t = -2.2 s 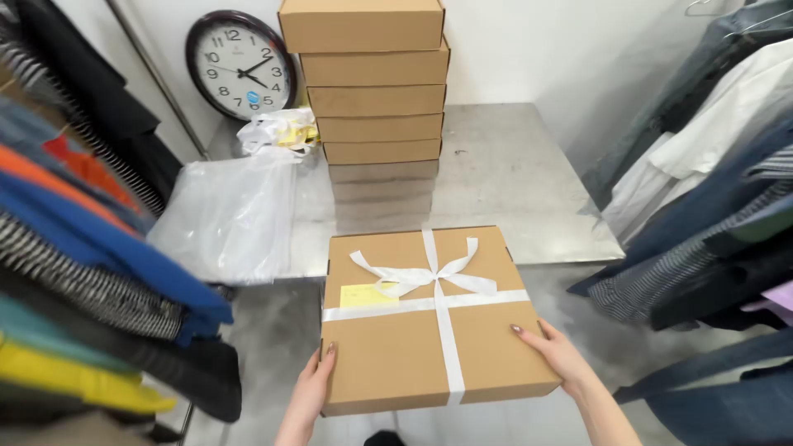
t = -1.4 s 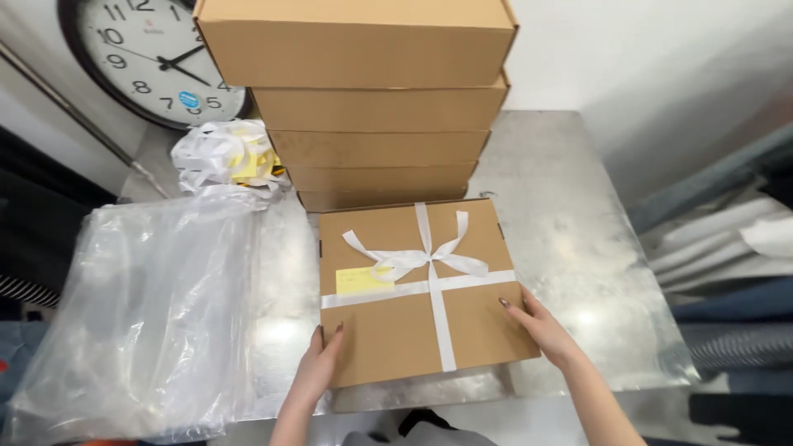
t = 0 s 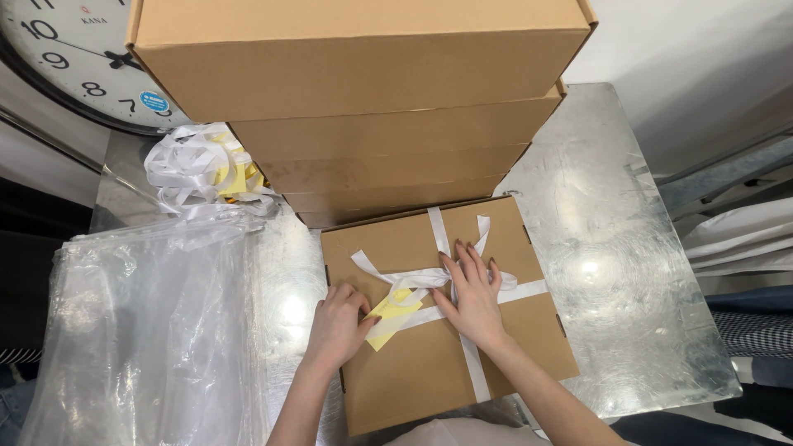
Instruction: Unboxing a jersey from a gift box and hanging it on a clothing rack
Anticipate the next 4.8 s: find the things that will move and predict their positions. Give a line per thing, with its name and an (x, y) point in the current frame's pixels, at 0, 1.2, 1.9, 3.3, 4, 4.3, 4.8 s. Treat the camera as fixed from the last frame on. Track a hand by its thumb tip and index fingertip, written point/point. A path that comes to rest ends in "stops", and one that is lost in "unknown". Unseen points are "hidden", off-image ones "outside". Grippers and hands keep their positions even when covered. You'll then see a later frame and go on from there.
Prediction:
white satin ribbon: (444, 279) (444, 279) (450, 275) (480, 259) (516, 287) (489, 300) (467, 287)
yellow paper tag: (392, 317) (233, 160) (243, 165) stops
left hand: (374, 322)/(365, 317) (245, 180)/(231, 191) (402, 294)/(395, 290) (460, 317)/(448, 318) (466, 315)/(456, 309) (470, 324)/(461, 327) (363, 334)/(354, 352)
right hand: (433, 289)/(441, 256) (432, 288)/(437, 258) (487, 274)/(488, 239) (499, 272)/(491, 274) (634, 299)/(654, 292) (516, 314)/(513, 288) (557, 267)/(563, 282)

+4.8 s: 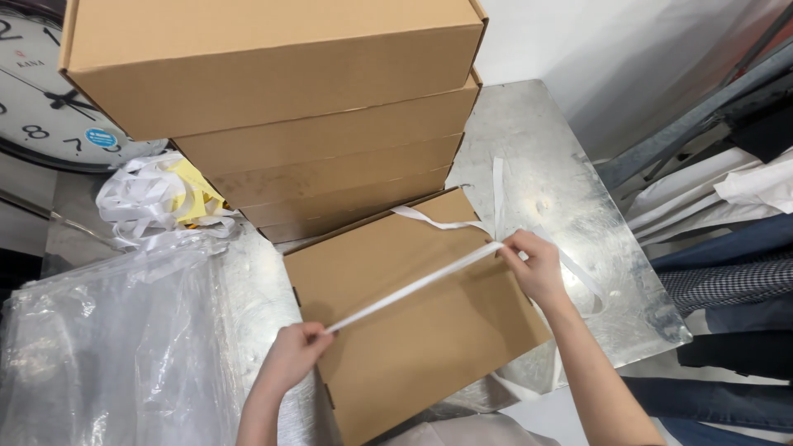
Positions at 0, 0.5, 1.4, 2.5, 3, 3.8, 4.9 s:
white satin ribbon: (428, 280) (429, 259) (413, 242) (320, 286) (290, 312) (182, 353) (152, 380)
left hand: (331, 337)/(322, 354) (322, 306)/(302, 335) (430, 240)/(436, 277) (65, 321)/(100, 320) (273, 340)/(245, 327) (101, 347)/(81, 371) (305, 345)/(299, 343)
right hand: (499, 245)/(506, 258) (529, 227)/(522, 254) (462, 286)/(449, 247) (453, 255)/(448, 236) (413, 293)/(414, 254) (458, 272)/(456, 274) (465, 268)/(462, 269)

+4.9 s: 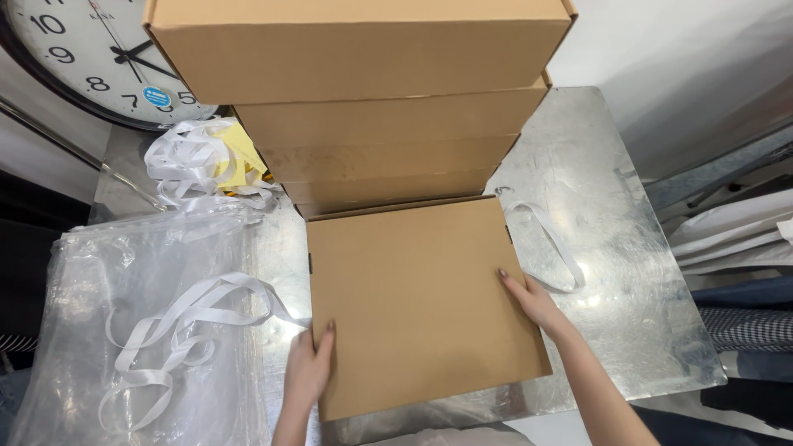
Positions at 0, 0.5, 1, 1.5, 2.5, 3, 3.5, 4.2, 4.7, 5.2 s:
brown cardboard gift box: (421, 304) (431, 312) (459, 312) (429, 302) (429, 359) (435, 417) (426, 272) (393, 281) (380, 269) (380, 269)
light blue jersey in a clear plastic bag: hidden hidden hidden hidden hidden (422, 385) (422, 385) (422, 385) (422, 385) (395, 370)
left hand: (329, 325)/(321, 322) (316, 305)/(321, 308) (262, 374)/(290, 313) (309, 380)/(313, 341) outside/(312, 434) outside/(251, 439) (314, 242)/(301, 232) (241, 251)/(242, 265) (298, 330)/(273, 314) (350, 346)/(332, 347)
right hand: (502, 272)/(496, 272) (526, 256)/(517, 247) (653, 276)/(589, 246) (579, 317)/(549, 293) (548, 438)/(545, 426) (725, 405)/(750, 358) (555, 220)/(556, 210) (528, 216)/(530, 230) (489, 306)/(489, 281) (443, 330)/(481, 306)

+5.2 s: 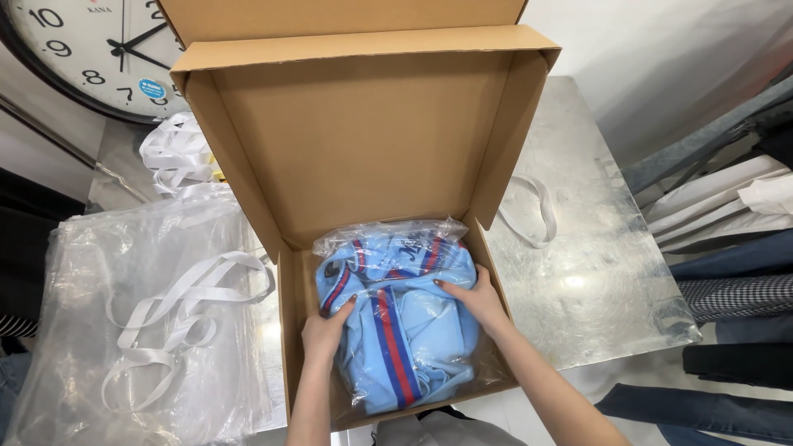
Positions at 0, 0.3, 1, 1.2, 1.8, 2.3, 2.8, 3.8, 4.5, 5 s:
brown cardboard gift box: (378, 242) (378, 242) (378, 242) (378, 242) (378, 242) (396, 234) (422, 305) (411, 297) (432, 264) (420, 241)
light blue jersey in a clear plastic bag: (396, 320) (398, 318) (601, 347) (621, 300) (616, 248) (607, 265) stops
left hand: (354, 300)/(336, 307) (357, 302)/(348, 305) (564, 319)/(551, 315) (588, 268)/(561, 271) (590, 234)/(573, 211) (275, 166)/(231, 187) (275, 282)/(278, 283) outside/(308, 392) (253, 333)/(261, 375) (255, 283)/(260, 293)
right hand: (439, 282)/(473, 265) (448, 278)/(456, 273) (689, 315)/(682, 312) (689, 268)/(697, 264) (635, 212)/(651, 196) (511, 138)/(521, 162) (538, 226)/(547, 225) (554, 360)/(536, 322) (639, 226)/(611, 250) (596, 194)/(601, 232)

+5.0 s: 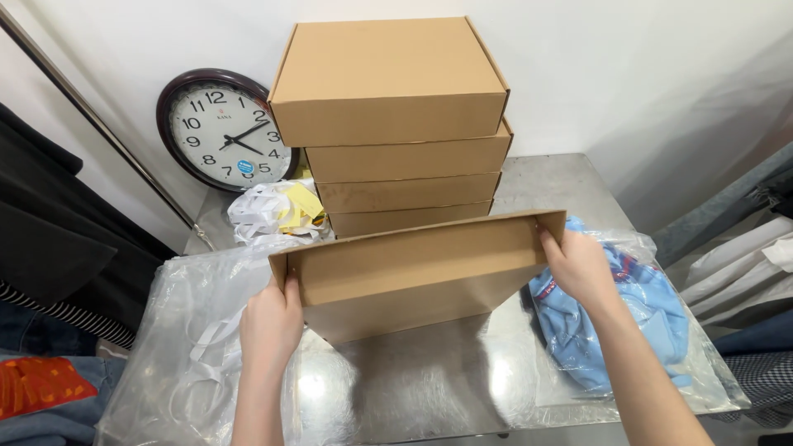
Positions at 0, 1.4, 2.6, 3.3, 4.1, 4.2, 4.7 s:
brown cardboard gift box: (419, 273) (423, 330) (461, 260) (388, 36) (380, 14) (384, 16) (389, 66)
left hand: (286, 277)/(289, 292) (346, 401)/(322, 375) unknown
right hand: (545, 228)/(557, 260) (539, 376)/(544, 334) (689, 353)/(705, 297) (526, 35)/(557, 32) (483, 35)/(491, 51) (487, 43)/(494, 52) (508, 147)/(529, 132)

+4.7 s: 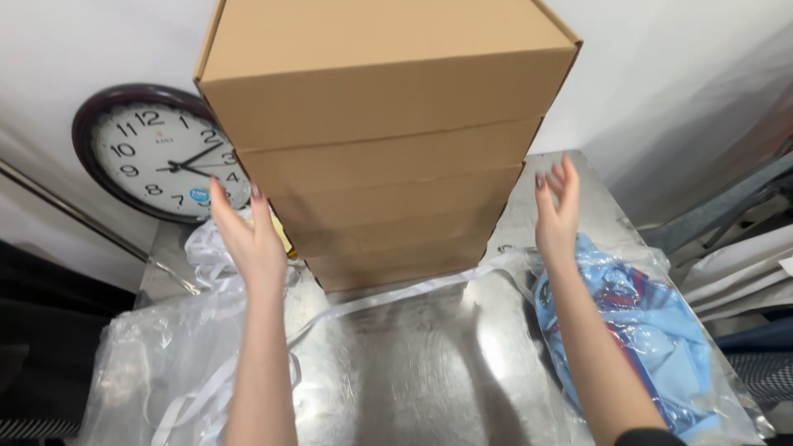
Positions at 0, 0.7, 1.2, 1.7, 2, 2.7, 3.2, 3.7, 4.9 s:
white satin ribbon: (328, 316) (257, 386) (312, 367) (265, 362) (338, 284) (399, 324) (376, 336) (334, 336) (251, 201)
left hand: (256, 192)/(221, 185) (309, 362)/(310, 357) (309, 344)/(319, 355) (150, 379)/(161, 388) (285, 372)/(271, 355) (344, 340)/(352, 347) (324, 344)/(329, 343) (366, 359)/(364, 354) (257, 205)/(249, 220)
right hand: (537, 183)/(560, 160) (420, 360)/(422, 316) (382, 354)/(355, 342) (346, 359)/(360, 367) (359, 249)/(382, 275) (413, 296)/(409, 276) (386, 336)/(386, 331) (330, 338)/(334, 339) (388, 310)/(381, 314)

